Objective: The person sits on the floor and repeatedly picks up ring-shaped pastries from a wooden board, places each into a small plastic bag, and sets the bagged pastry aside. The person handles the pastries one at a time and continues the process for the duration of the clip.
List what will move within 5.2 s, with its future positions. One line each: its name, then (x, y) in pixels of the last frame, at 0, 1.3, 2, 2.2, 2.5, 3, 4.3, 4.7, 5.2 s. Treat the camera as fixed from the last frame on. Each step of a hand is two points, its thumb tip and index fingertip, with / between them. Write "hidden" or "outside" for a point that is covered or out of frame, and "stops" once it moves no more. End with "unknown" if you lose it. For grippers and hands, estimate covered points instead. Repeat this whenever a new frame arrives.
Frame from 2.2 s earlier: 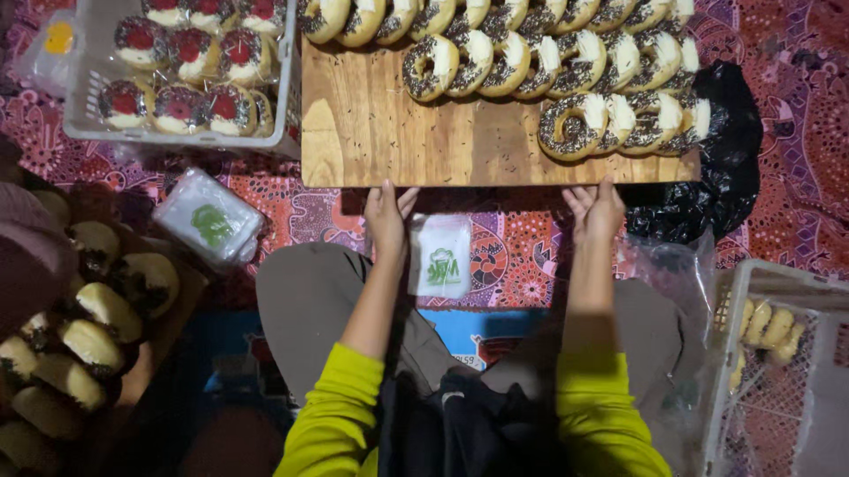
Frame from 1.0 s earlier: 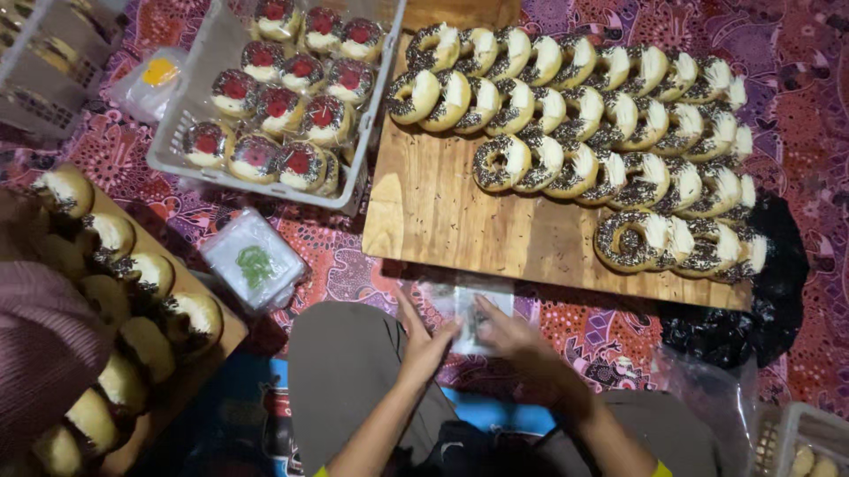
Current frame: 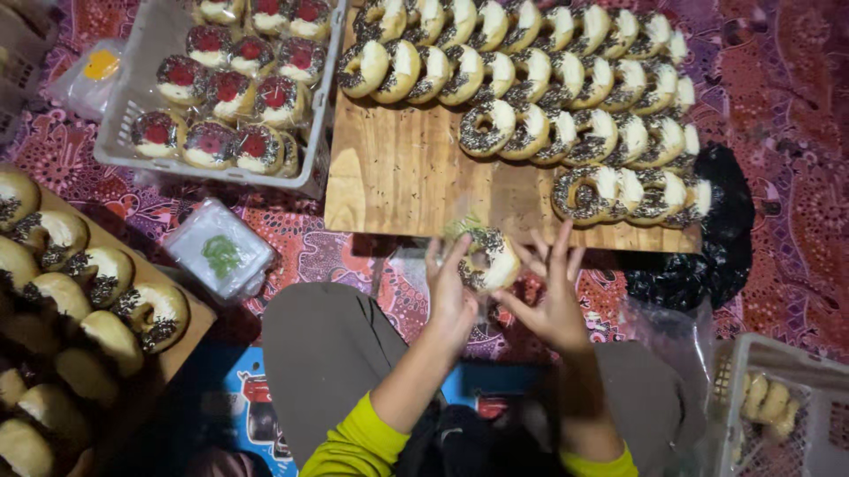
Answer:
sprinkled cream donut: (488, 261) (604, 436) (644, 428) (587, 299) (553, 279) stops
sprinkled cream donut: (487, 129) (487, 129) (487, 129) (487, 129) (487, 129) (487, 129) (487, 129) (426, 151) (475, 267)
small clear bag with green logo: (472, 241) (612, 440) (645, 428) (587, 299) (553, 279) stops
small clear bag with green logo: hidden hidden hidden hidden (460, 294) (462, 289) (328, 234) (350, 208) (465, 264)
left hand: (468, 242)/(460, 235) (603, 377)/(644, 380) (599, 423)/(591, 415) (495, 290)/(498, 286) (426, 271)/(401, 268) (459, 308)/(435, 289) (305, 233)/(329, 220) (326, 216)/(352, 199) (459, 263)/(463, 256)
right hand: (487, 288)/(568, 219) (596, 430)/(597, 398) (653, 437)/(658, 427) (589, 302)/(593, 292) (487, 301)/(510, 277) (468, 325)/(499, 279) (383, 184)/(380, 141) (428, 175)/(466, 91) (479, 297)/(545, 233)

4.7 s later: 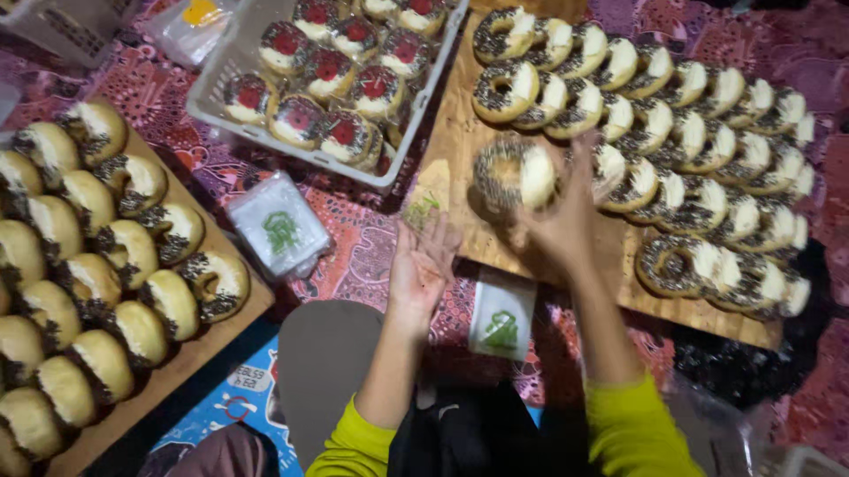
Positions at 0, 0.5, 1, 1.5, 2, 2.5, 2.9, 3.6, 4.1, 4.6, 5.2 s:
sprinkled cream donut: (513, 178) (540, 314) (561, 413) (517, 438) (474, 463) (388, 377) (612, 333) stops
sprinkled cream donut: (597, 175) (597, 175) (597, 175) (597, 175) (597, 175) (597, 175) (597, 175) (597, 175) (589, 188) (574, 332) (577, 389)
small clear bag with green logo: (424, 223) (536, 312) (572, 428) (522, 450) (475, 470) (389, 379) (614, 334) stops
small clear bag with green logo: hidden hidden hidden (507, 338) (507, 338) (507, 338) (507, 338) (509, 326) (483, 248) (550, 313) (578, 395)
left hand: (398, 224)/(425, 211) (530, 309)/(531, 300) (562, 378)/(572, 368) outside (445, 419)/(455, 412) (365, 392)/(365, 379) (490, 336)/(481, 313) (472, 316)/(446, 290) (454, 239)/(489, 230) (547, 304)/(535, 288) (547, 349)/(560, 341)
right hand: (516, 208)/(588, 132) (549, 354)/(646, 311) (607, 405)/(605, 377) outside/(604, 434) (518, 419)/(492, 408) (421, 376)/(426, 360) (604, 327)/(621, 324) (501, 359)/(498, 328) (580, 227)/(650, 141) (568, 363)/(681, 319) (603, 379)/(616, 360)

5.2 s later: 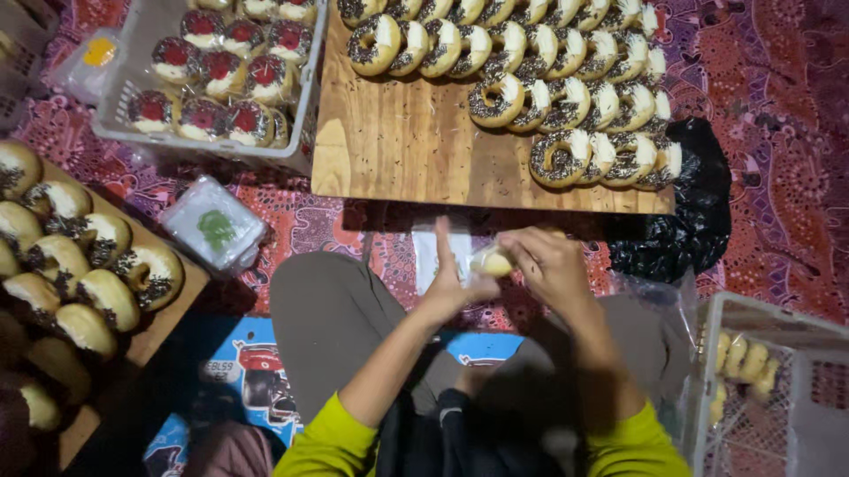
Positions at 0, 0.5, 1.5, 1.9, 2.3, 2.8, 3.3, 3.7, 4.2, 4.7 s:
sprinkled cream donut: hidden hidden hidden hidden hidden (835, 458) (775, 429) stops
sprinkled cream donut: (546, 242) (546, 242) (546, 242) (546, 242) (651, 324) (816, 452) (757, 422) stops
sprinkled cream donut: (494, 262) (488, 348) (339, 297) (384, 290) (559, 249) (789, 445) (738, 414) stops
sprinkled cream donut: (374, 45) (374, 45) (374, 45) (374, 45) (374, 45) (374, 45) (374, 45) (374, 45) (374, 45) (439, 170)
small clear bag with green logo: hidden hidden hidden hidden hidden (835, 458) (775, 429) stops
small clear bag with green logo: (546, 242) (546, 242) (546, 242) (546, 242) (651, 324) (816, 452) (757, 422) stops
small clear bag with green logo: (491, 262) (491, 348) (338, 293) (384, 290) (559, 248) (789, 445) (738, 414) stops
small clear bag with green logo: hidden (448, 263) (448, 263) (448, 263) (448, 263) (448, 263) (448, 263) (443, 271) (314, 199) (349, 159)
left hand: (467, 242)/(482, 237) (478, 334)/(488, 333) (290, 288)/(298, 284) (364, 304)/(363, 296) (535, 247)/(535, 236) (483, 315)/(486, 297) (432, 283)/(416, 239) (427, 285)/(412, 234) (288, 198)/(322, 190) (332, 171)/(362, 149)
right hand: (510, 244)/(513, 222) (566, 297)/(567, 275) (360, 258)/(348, 265) (415, 292)/(414, 287) (573, 249)/(564, 241) (767, 450)/outside (507, 268)/(510, 244) (425, 267)/(430, 258) (396, 182)/(403, 149) (427, 189)/(503, 105)

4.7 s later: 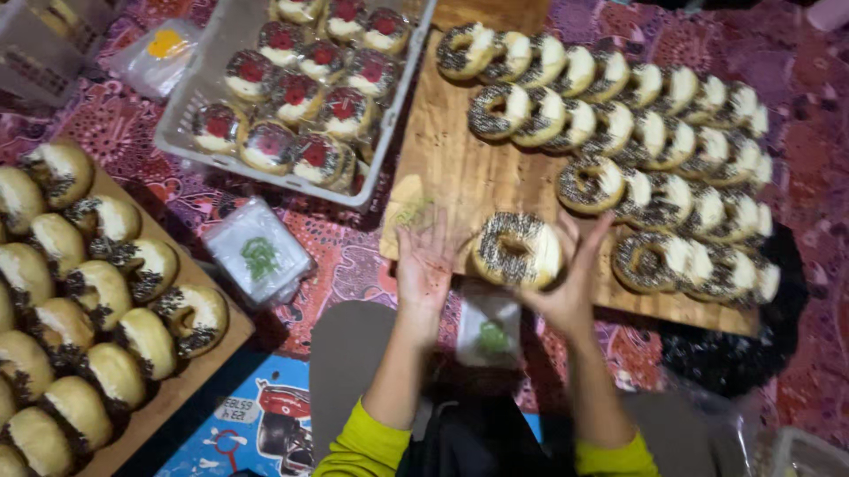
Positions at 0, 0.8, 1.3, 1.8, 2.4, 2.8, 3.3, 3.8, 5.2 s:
sprinkled cream donut: (517, 252) (538, 355) outside (456, 439) (415, 362) (569, 333) stops
sprinkled cream donut: (499, 111) (499, 111) (499, 111) (499, 111) (499, 111) (499, 111) (499, 111) (504, 128) (560, 438)
small clear bag with green logo: (422, 223) (543, 366) outside (459, 438) (416, 363) (569, 333) stops
small clear bag with green logo: hidden hidden (491, 344) (491, 344) (491, 344) (491, 344) (486, 332) (436, 250) (564, 449)
left hand: (400, 229)/(433, 208) (526, 347)/(515, 313) (531, 452)/(543, 454) (422, 388)/(439, 385) (386, 378)/(382, 357) (478, 358)/(470, 302) (457, 333)/(437, 310) (389, 229)/(421, 216) (547, 399)/(560, 398)
right hand: (503, 271)/(611, 208) (562, 350)/(562, 333) (587, 422)/(592, 401) (467, 380)/(454, 377) (444, 360)/(441, 347) (497, 322)/(497, 306) (473, 366)/(468, 338) (494, 163)/(537, 68) (578, 427)/(576, 401)

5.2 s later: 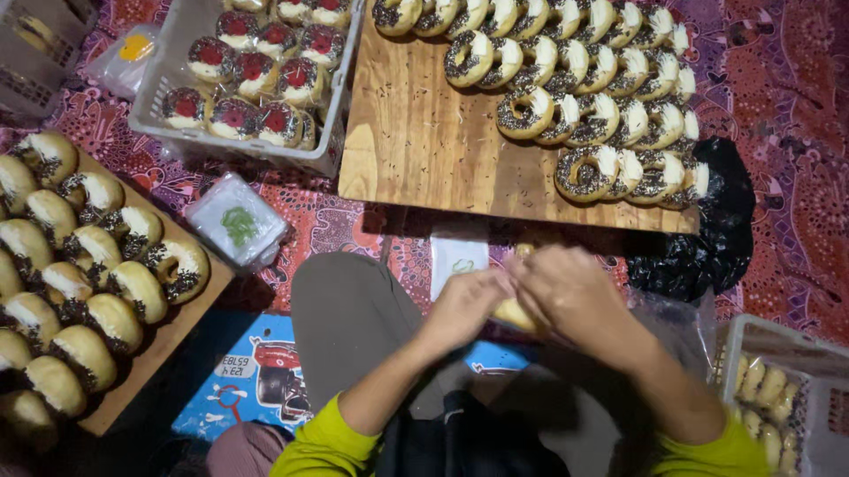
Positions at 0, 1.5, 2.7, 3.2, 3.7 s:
sprinkled cream donut: (516, 311) (534, 250) hidden hidden (539, 261)
sprinkled cream donut: (468, 60) (468, 60) (465, 68) (492, 222) (476, 236)
small clear bag with green logo: (513, 309) (534, 250) hidden hidden (539, 261)
small clear bag with green logo: (459, 260) (459, 260) (360, 186) (437, 195) (469, 233)
left hand: (498, 276)/(510, 275) (477, 272)/(469, 246) (343, 202)/(371, 191) (421, 197)/(460, 180) (477, 235)/(489, 230)
right hand: (523, 288)/(518, 266) (539, 251)/(544, 245) (455, 116)/(480, 17) (481, 250)/(571, 181) (502, 274)/(569, 217)

